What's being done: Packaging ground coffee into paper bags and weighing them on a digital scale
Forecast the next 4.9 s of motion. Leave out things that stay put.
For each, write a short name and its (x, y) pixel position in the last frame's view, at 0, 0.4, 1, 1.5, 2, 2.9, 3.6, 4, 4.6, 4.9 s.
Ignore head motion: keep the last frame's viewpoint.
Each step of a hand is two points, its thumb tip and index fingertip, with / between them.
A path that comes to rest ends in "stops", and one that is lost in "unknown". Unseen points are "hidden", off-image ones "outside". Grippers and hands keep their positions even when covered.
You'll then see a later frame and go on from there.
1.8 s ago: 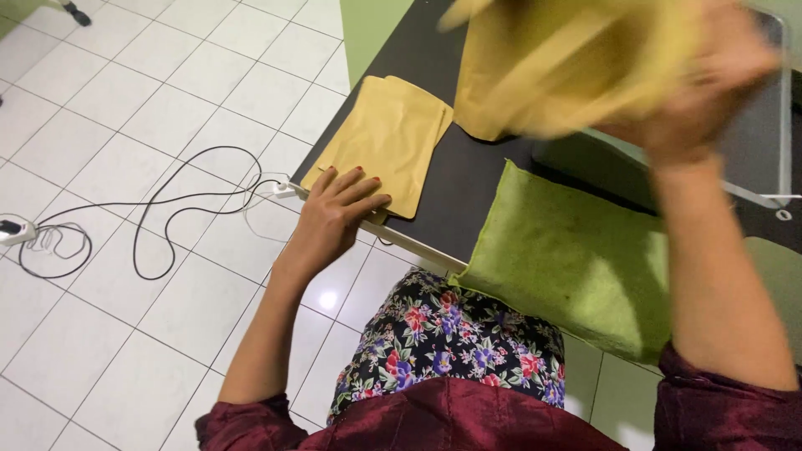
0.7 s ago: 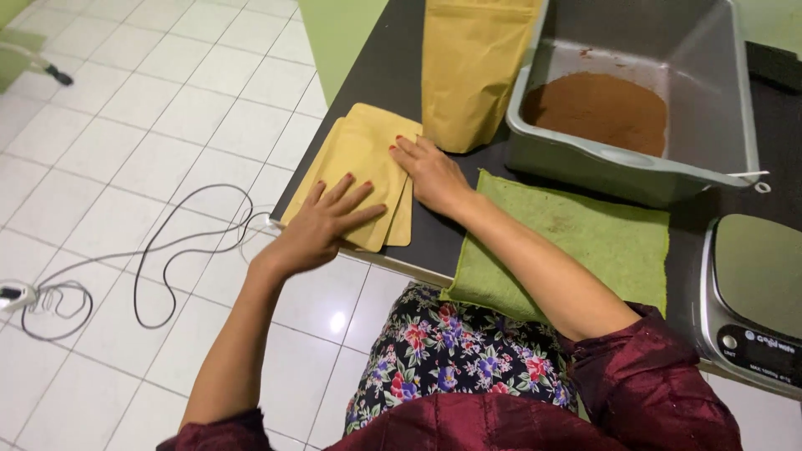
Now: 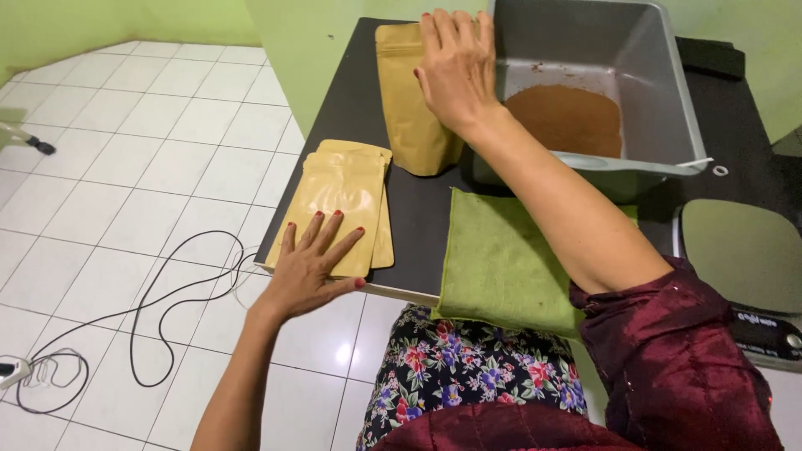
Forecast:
kraft paper pouch: (417, 100) (421, 116) (412, 117) (409, 99) (452, 93) (519, 45) (587, 48) (589, 49) (601, 35) (611, 25)
left hand: (366, 285)/(360, 229) (380, 208)/(395, 176) (356, 104)/(396, 94) (352, 87)/(378, 85) (405, 64)/(430, 74) outside/(418, 15) outside (543, 2)/outside (570, 2)/outside (576, 9)/outside
right hand: (420, 60)/(427, 13) (429, 44)/(428, 46) (454, 102)/(448, 107) (518, 142)/(533, 119) (543, 82)/(556, 74) (599, 59)/(593, 31) (641, 65)/(629, 52) (622, 65)/(609, 55) (631, 45)/(647, 9) (613, 46)/outside

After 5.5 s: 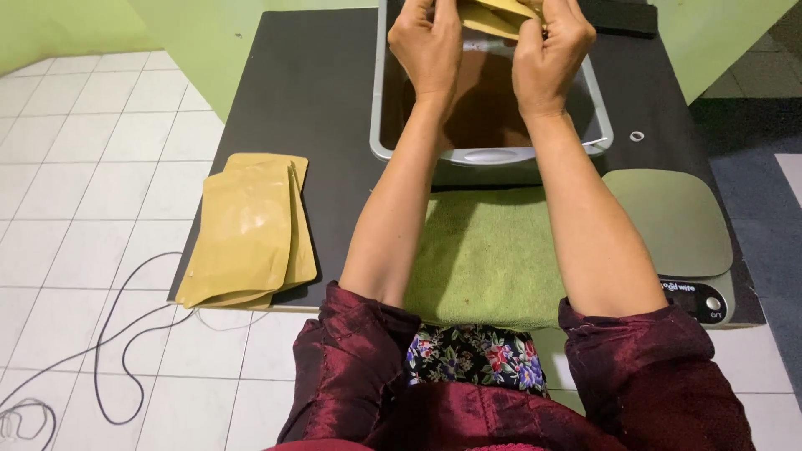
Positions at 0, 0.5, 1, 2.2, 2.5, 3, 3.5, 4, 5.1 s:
kraft paper pouch: (494, 16) (307, 37) (265, 200) (256, 213) stops
white plastic spoon: (593, 145) (593, 145) (593, 145) (520, 142) (493, 133) (461, 142) (512, 129) (525, 117) (520, 60)
left hand: outside/(443, 7) (222, 35)/(230, 32) (215, 283)/(237, 251) (468, 283)/(455, 228) (505, 291)/(507, 234) (501, 259)/(504, 210) (491, 240)/(493, 216) (490, 245)/(492, 225) (489, 246)/(489, 229)
right hand: (536, 23)/outside (531, 5)/outside (555, 70)/(560, 64) (547, 121)/(538, 123) (542, 114)/(526, 108) (505, 120)/(491, 118) (560, 100)/(536, 107) (566, 93)/(552, 93) (545, 50)/(550, 45)

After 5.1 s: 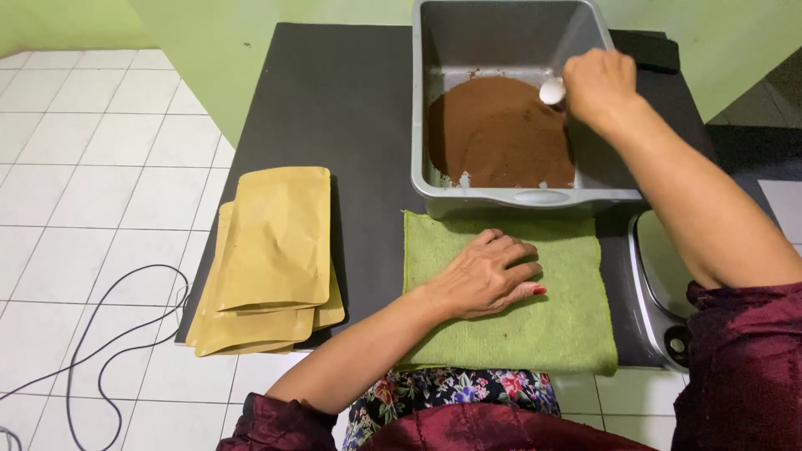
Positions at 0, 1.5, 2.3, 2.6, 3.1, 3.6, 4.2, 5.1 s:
kraft paper pouch: (277, 238) (277, 238) (277, 238) (296, 227) (382, 207) (495, 293) (464, 303) (464, 290)
white plastic spoon: (556, 90) (555, 147) (589, 137) stops
left hand: (537, 288)/(533, 269) (538, 287)/(543, 260) (303, 262)/(242, 243) (257, 262)/(236, 280) (315, 302)/(314, 306) (404, 324)/(395, 327) (369, 281)/(396, 247) (372, 244)/(390, 240)
right hand: (582, 82)/(587, 78) (564, 126)/(572, 107) (542, 299)/(542, 308) (537, 318)/(529, 319) (546, 344)/(542, 333) (573, 331)/(629, 310) (537, 382)/(536, 389) (555, 371)/(528, 371)

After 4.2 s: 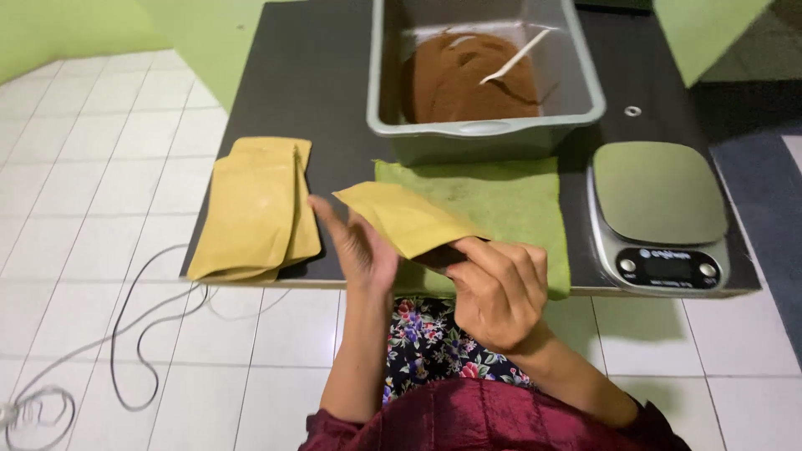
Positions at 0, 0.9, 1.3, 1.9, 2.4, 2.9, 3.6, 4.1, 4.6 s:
kraft paper pouch: (407, 219) (406, 207) (426, 196) (412, 200) (420, 207) (409, 144) (375, 227) (400, 204) (437, 190)
white plastic spoon: (514, 59) (514, 59) (514, 59) (514, 59) (514, 59) (514, 59) (514, 59) (492, 77) (486, 38)
left hand: (317, 199)/(355, 183) (321, 171)/(342, 171) (336, 166)/(345, 168) (336, 166)/(346, 168) (448, 219)/(338, 208) (433, 219)/(332, 174) (426, 217)/(352, 195) (454, 229)/(373, 179) (459, 230)/(371, 169)
right hand: (446, 256)/(449, 266) (461, 246)/(446, 254) (475, 236)/(460, 236) (451, 252)/(433, 256) (465, 237)/(472, 246) (679, 37)/outside (521, 144)/(520, 156) (508, 53)/(515, 54) (520, 27)/(523, 25)

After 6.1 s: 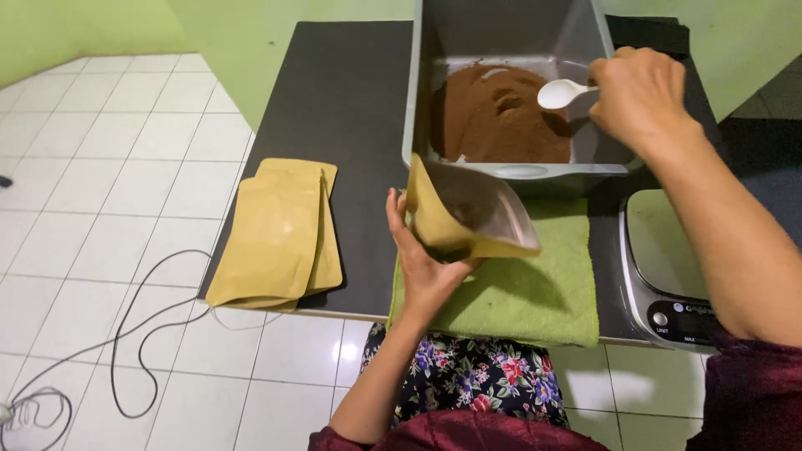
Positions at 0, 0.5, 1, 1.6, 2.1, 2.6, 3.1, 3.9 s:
kraft paper pouch: (466, 215) (453, 238) (441, 231) (448, 238) (462, 236) (457, 228) (461, 230) (451, 213)
white plastic spoon: (571, 91) (566, 119) (546, 78) (503, 63) (524, 66) (564, 82) (561, 117) (554, 75)
left hand: (481, 256)/(393, 194) (467, 254)/(402, 196) (465, 251)/(395, 197) (473, 251)/(398, 195) (476, 248)/(400, 193) (476, 256)/(402, 193) (478, 257)/(409, 193) (472, 260)/(399, 194)
right hand: (611, 99)/(605, 78) (582, 101)/(590, 96) (571, 78)/(572, 76) (522, 72)/(529, 65) (578, 71)/(546, 53) (602, 79)/(603, 65) (580, 108)/(593, 89) (594, 80)/(599, 67)

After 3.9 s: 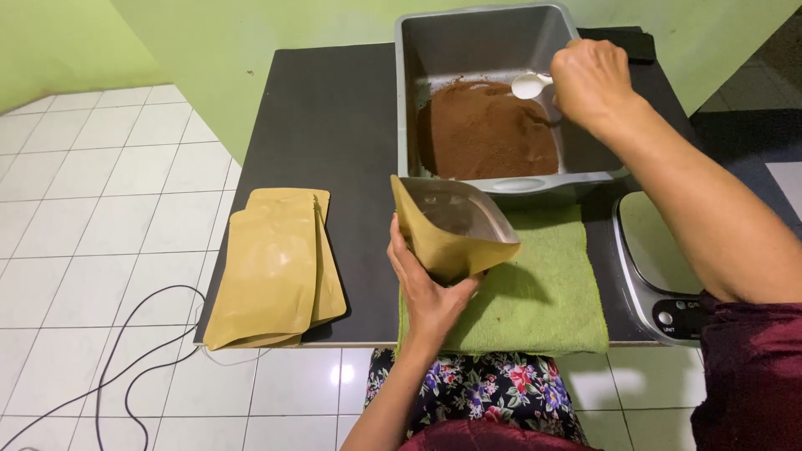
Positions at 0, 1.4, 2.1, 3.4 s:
kraft paper pouch: (451, 229) (456, 229) (441, 231) (285, 289)
white plastic spoon: (535, 84) (524, 87) (531, 100) (523, 115)
left hand: (476, 274)/(397, 215) (477, 276)/(403, 213) (476, 269)/(394, 216) (433, 264)/(367, 230)
right hand: (573, 86)/(577, 74) (553, 111)/(554, 93) (556, 115)/(558, 103) (546, 114)/(538, 115)

